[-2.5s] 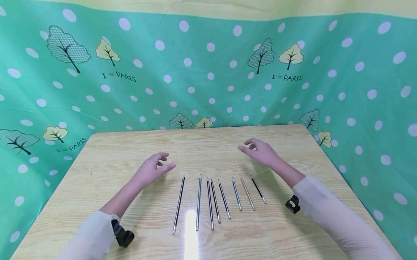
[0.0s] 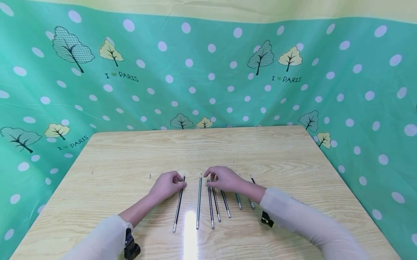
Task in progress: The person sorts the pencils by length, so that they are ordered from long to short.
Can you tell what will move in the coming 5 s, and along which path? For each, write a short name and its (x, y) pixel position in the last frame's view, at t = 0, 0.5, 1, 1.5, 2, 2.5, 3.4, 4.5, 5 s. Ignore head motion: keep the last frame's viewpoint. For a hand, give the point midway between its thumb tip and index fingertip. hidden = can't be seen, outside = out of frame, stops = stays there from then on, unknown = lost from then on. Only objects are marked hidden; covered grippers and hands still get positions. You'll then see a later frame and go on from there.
dark blue striped pencil: (179, 203) (176, 201) (176, 200) (176, 200) (176, 200) (176, 200) (176, 200) (174, 194) (177, 192)
teal striped pencil: (199, 201) (199, 201) (199, 201) (199, 201) (199, 201) (198, 201) (206, 199) (204, 191) (205, 189)
left hand: (180, 185) (179, 184) (179, 183) (178, 183) (178, 183) (178, 182) (178, 183) (175, 175) (177, 171)
right hand: (202, 182) (200, 182) (198, 183) (197, 183) (196, 183) (196, 183) (201, 185) (197, 175) (197, 173)

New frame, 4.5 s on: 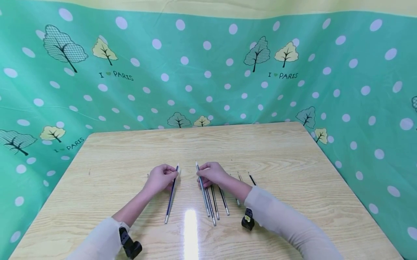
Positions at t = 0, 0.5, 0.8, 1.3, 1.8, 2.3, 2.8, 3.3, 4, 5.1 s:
dark blue striped pencil: (172, 194) (175, 191) (177, 189) (182, 185) (183, 178) (186, 177) (187, 176) (187, 176) (186, 175) (177, 159)
teal striped pencil: (203, 190) (204, 188) (204, 184) (203, 180) (202, 177) (201, 176) (202, 175) (202, 175) (203, 174) (208, 172)
left hand: (173, 174) (174, 170) (176, 167) (180, 163) (179, 157) (181, 155) (182, 154) (182, 154) (181, 153) (172, 139)
right hand: (194, 174) (195, 172) (195, 169) (195, 165) (195, 162) (195, 160) (196, 158) (195, 159) (196, 157) (200, 154)

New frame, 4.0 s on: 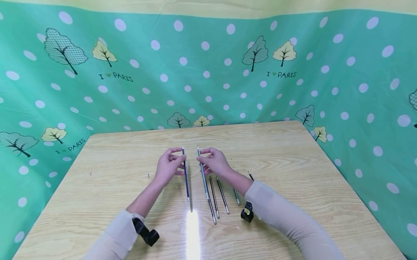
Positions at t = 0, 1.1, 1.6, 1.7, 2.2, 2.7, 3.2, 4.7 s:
dark blue striped pencil: (186, 174) (177, 159) (176, 154) (174, 154) (170, 157) (169, 161) (169, 163) (169, 164)
teal striped pencil: (203, 173) (207, 171) (208, 171) (208, 170) (209, 170) (209, 169) (209, 168) (209, 165)
left hand: (181, 153) (171, 139) (171, 135) (169, 135) (165, 138) (165, 144) (165, 146) (166, 149)
right hand: (195, 156) (199, 153) (200, 153) (200, 153) (202, 152) (201, 152) (201, 151) (203, 149)

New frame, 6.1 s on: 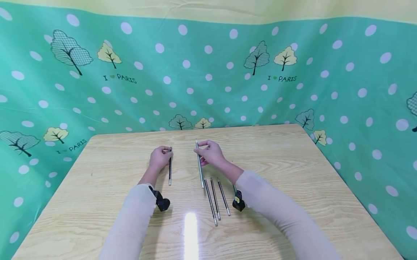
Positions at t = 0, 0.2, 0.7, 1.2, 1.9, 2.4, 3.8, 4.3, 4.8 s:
teal striped pencil: (199, 164) (199, 163) (196, 162) (190, 160) (181, 159) (181, 159) (177, 164) stops
right hand: (193, 148) (193, 148) (190, 147) (185, 145) (176, 144) (177, 144) (173, 149) stops

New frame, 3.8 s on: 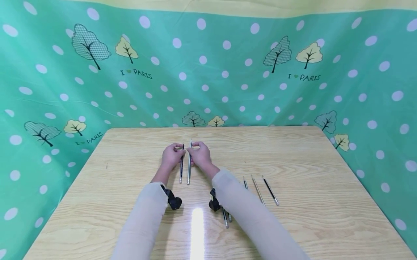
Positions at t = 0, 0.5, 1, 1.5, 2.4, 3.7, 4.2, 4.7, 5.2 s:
left hand: (181, 149) (181, 149) (181, 149) (182, 149) (181, 149) (186, 149) (192, 152) (199, 158) (205, 169)
right hand: (186, 147) (187, 148) (186, 148) (186, 148) (187, 147) (198, 148) (204, 153) (209, 157) (217, 165)

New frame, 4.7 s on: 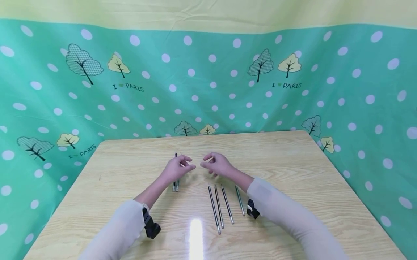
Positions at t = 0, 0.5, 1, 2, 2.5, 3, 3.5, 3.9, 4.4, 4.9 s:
dark blue striped pencil: (214, 208) (214, 208) (214, 208) (214, 208) (214, 208) (211, 207) (202, 204) (199, 202) stops
left hand: (190, 164) (196, 175) (201, 187) (207, 194) (208, 191) (208, 192) (203, 190) (201, 189) stops
right hand: (199, 163) (207, 171) (214, 179) (214, 191) (214, 192) (214, 192) (212, 193) stops

